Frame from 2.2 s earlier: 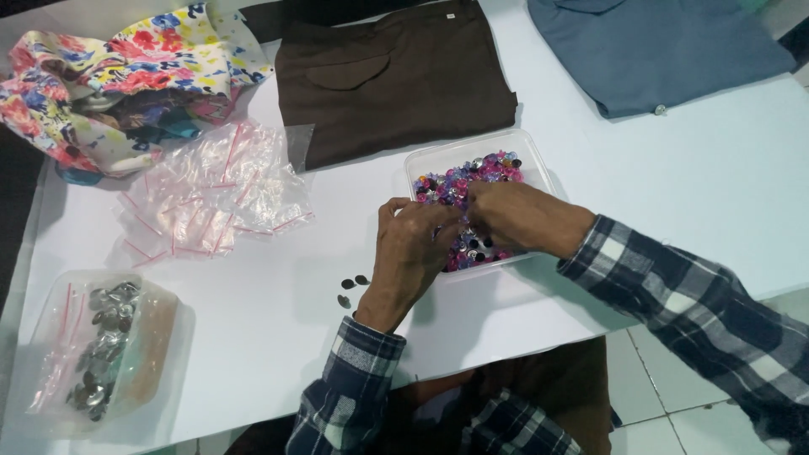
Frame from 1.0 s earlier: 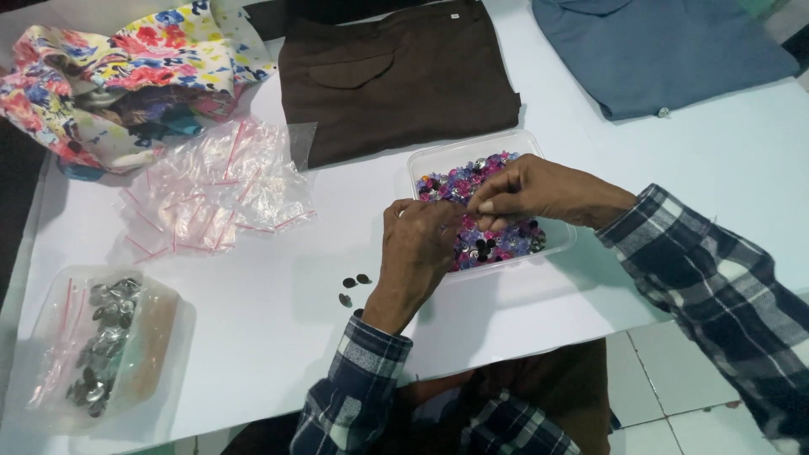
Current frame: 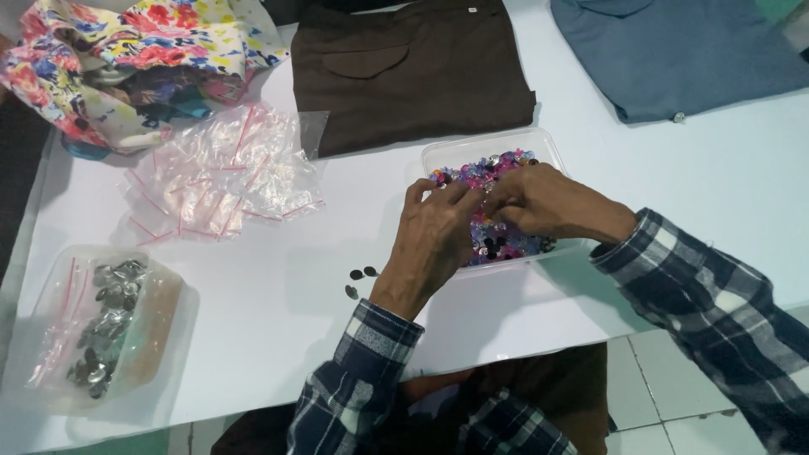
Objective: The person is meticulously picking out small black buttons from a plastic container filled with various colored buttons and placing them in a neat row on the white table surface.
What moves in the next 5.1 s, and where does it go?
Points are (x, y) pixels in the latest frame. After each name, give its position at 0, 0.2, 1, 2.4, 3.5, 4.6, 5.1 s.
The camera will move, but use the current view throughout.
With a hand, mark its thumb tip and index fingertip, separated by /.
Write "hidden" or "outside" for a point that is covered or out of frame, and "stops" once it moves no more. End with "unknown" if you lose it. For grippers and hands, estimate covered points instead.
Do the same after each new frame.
shiny silver button: hidden hidden (477, 204) hidden (471, 184) stops
left hand: (461, 223)/(485, 200) (457, 206)/(477, 181) (469, 208)/(489, 194) (492, 195)/(493, 174) (470, 190)/(469, 188) stops
right hand: (499, 214)/(486, 214) (496, 222)/(483, 221) (487, 205)/(478, 205) (491, 179)/(500, 204) (533, 193)/(504, 188) (517, 183)/(504, 181) (501, 191)/(491, 190)

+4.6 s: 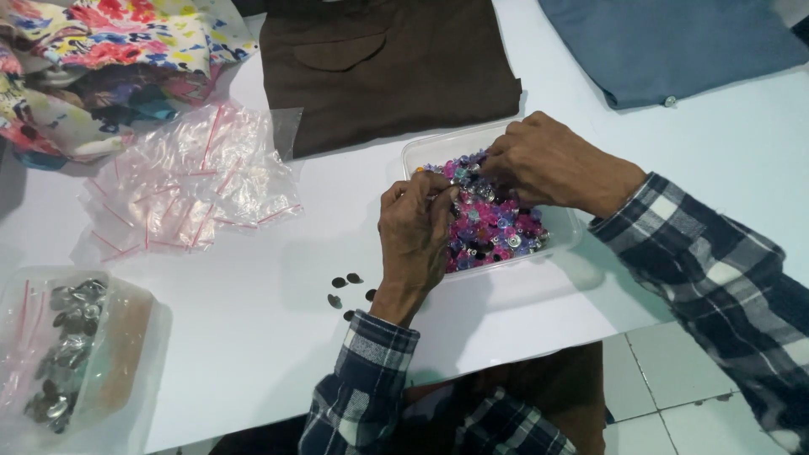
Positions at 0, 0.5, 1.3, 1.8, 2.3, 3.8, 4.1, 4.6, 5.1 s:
right hand: (503, 180)/(490, 177) (487, 189)/(476, 188) (504, 172)/(484, 172) (505, 180)/(502, 186) (492, 190)/(490, 188) (516, 174)/(513, 179) (513, 188)/(508, 189) (495, 183)/(465, 178) (476, 193)/(453, 184)

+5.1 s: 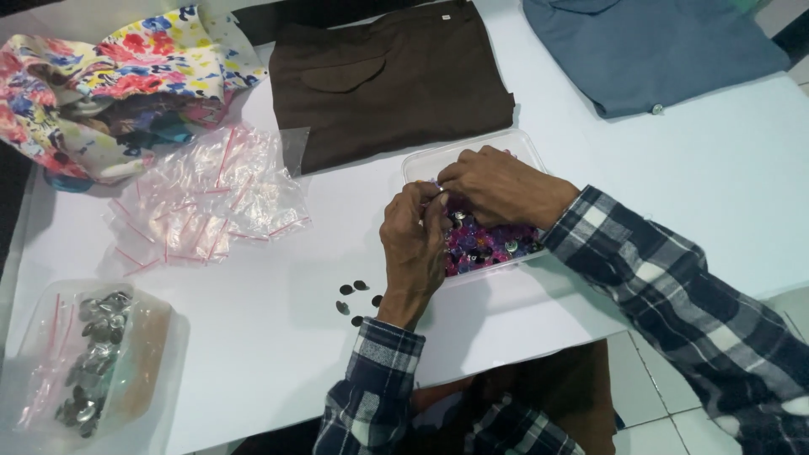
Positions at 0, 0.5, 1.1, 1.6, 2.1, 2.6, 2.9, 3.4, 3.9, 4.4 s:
shiny silver button: (442, 191) (437, 187) (437, 189) (434, 191) (429, 190) (423, 186) stops
left hand: (439, 199)/(441, 196) (433, 195)/(435, 195) (434, 195)/(437, 194) (434, 194)/(434, 192) (427, 193)/(428, 191) (415, 193)/(418, 191) stops
right hand: (471, 204)/(450, 196) (468, 203)/(461, 204) (475, 187)/(454, 192) (460, 197)/(444, 196) (476, 183)/(466, 184) (478, 178)/(473, 185) (449, 201)/(441, 204) (478, 174)/(472, 182) (457, 187)/(457, 192) (481, 174)/(470, 173)

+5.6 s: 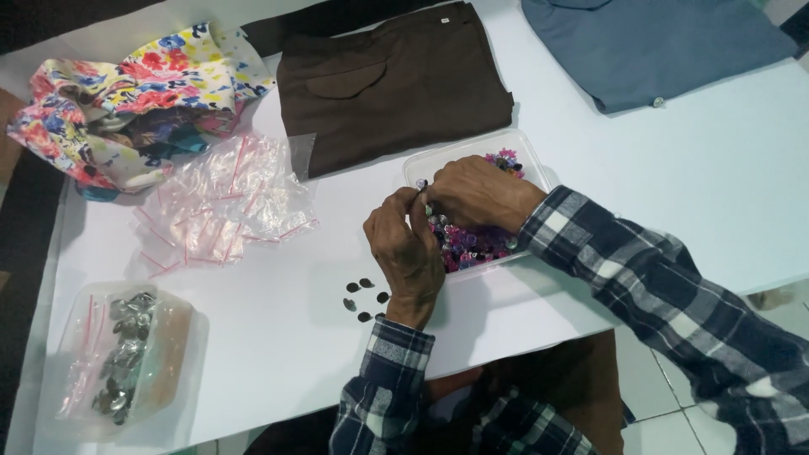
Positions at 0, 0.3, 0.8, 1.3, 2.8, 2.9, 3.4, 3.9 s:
shiny silver button: (422, 190) (421, 190) (419, 190) (419, 191) (316, 286) (307, 318) (337, 333) (333, 345)
shiny silver button: hidden hidden hidden hidden (357, 275) (354, 314) (378, 315) hidden
left hand: (420, 198)/(419, 196) (417, 197)/(418, 196) (418, 195)/(417, 195) (418, 197)/(419, 196) (333, 286)/(327, 283) (323, 318)/(315, 317) (352, 330)/(347, 325) (343, 340)/(340, 334)
right hand: (450, 205)/(452, 204) (451, 180)/(444, 182) (467, 187)/(450, 196) (454, 191)/(451, 193) (376, 263)/(364, 260) (376, 301)/(361, 297) (394, 314)/(394, 304) (352, 291)/(338, 273)

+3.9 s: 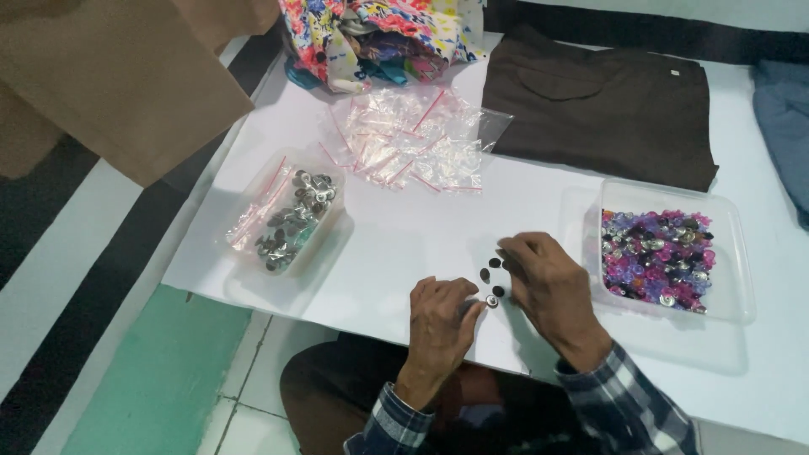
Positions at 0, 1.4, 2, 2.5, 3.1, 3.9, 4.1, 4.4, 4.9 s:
small clear zip bag: hidden (482, 191) (485, 183) (518, 193) (508, 169) (495, 185) (493, 176) (485, 181) (486, 188)
left hand: (482, 302)/(477, 296) (473, 174)/(461, 168) (455, 169)/(444, 161) (524, 200)/(517, 167) (491, 175)/(498, 168) (486, 190)/(493, 183) (482, 193)/(481, 189) (471, 189)/(478, 186) (470, 184)/(480, 191)
right hand: (505, 265)/(504, 242) (495, 183)/(487, 179) (514, 182)/(505, 174) (513, 197)/(516, 185) (518, 164)/(537, 154) (509, 184)/(500, 180) (494, 196)/(487, 189) (499, 195)/(488, 181) (503, 205)/(490, 202)

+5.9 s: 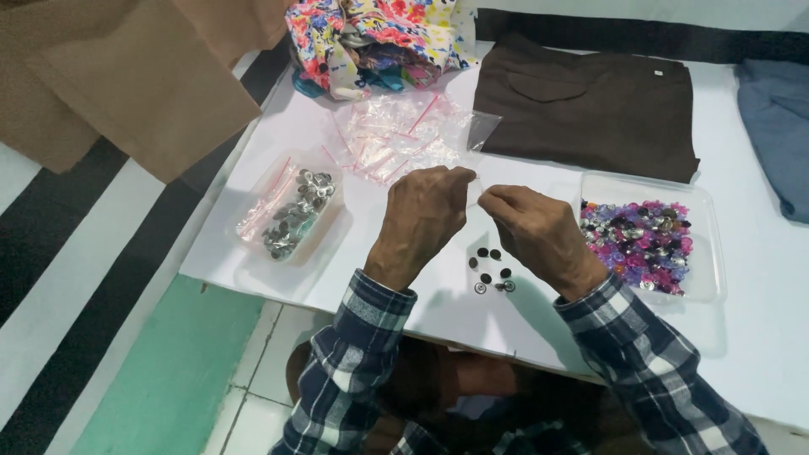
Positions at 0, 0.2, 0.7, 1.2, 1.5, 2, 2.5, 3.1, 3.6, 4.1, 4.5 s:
round black button: (506, 273) (506, 273) (506, 273) (504, 272) (508, 271) (510, 243) (490, 206) (460, 204) (461, 204) (479, 207) hidden
round black button: (499, 287) (499, 287) (499, 287) (499, 287) (499, 287) (499, 287) (499, 287) (499, 289) (511, 274) (526, 281) (493, 219)
small clear zip bag: (474, 191) (474, 192) (462, 192) (454, 191) (451, 180) (475, 202) (489, 208) (465, 203) (466, 202) (483, 207) (493, 213)
left hand: (456, 182)/(473, 176) (455, 181)/(471, 179) (448, 180)/(464, 179) (438, 179)/(454, 183) (435, 167)/(452, 173) (467, 185)/(478, 190) (481, 197)/(490, 203) (458, 189)/(465, 199) (458, 192)/(467, 200) (473, 197)/(488, 201) (488, 204)/(503, 204)
right hand: (490, 202)/(477, 203) (491, 200)/(481, 204) (493, 213)/(481, 196) (518, 284)/(502, 266) (520, 277)/(508, 262) (517, 240)/(513, 224) (503, 221)/(486, 220) (510, 295)/(504, 285) (513, 284)/(515, 270) (532, 296)/(529, 287) (508, 228)/(493, 224)

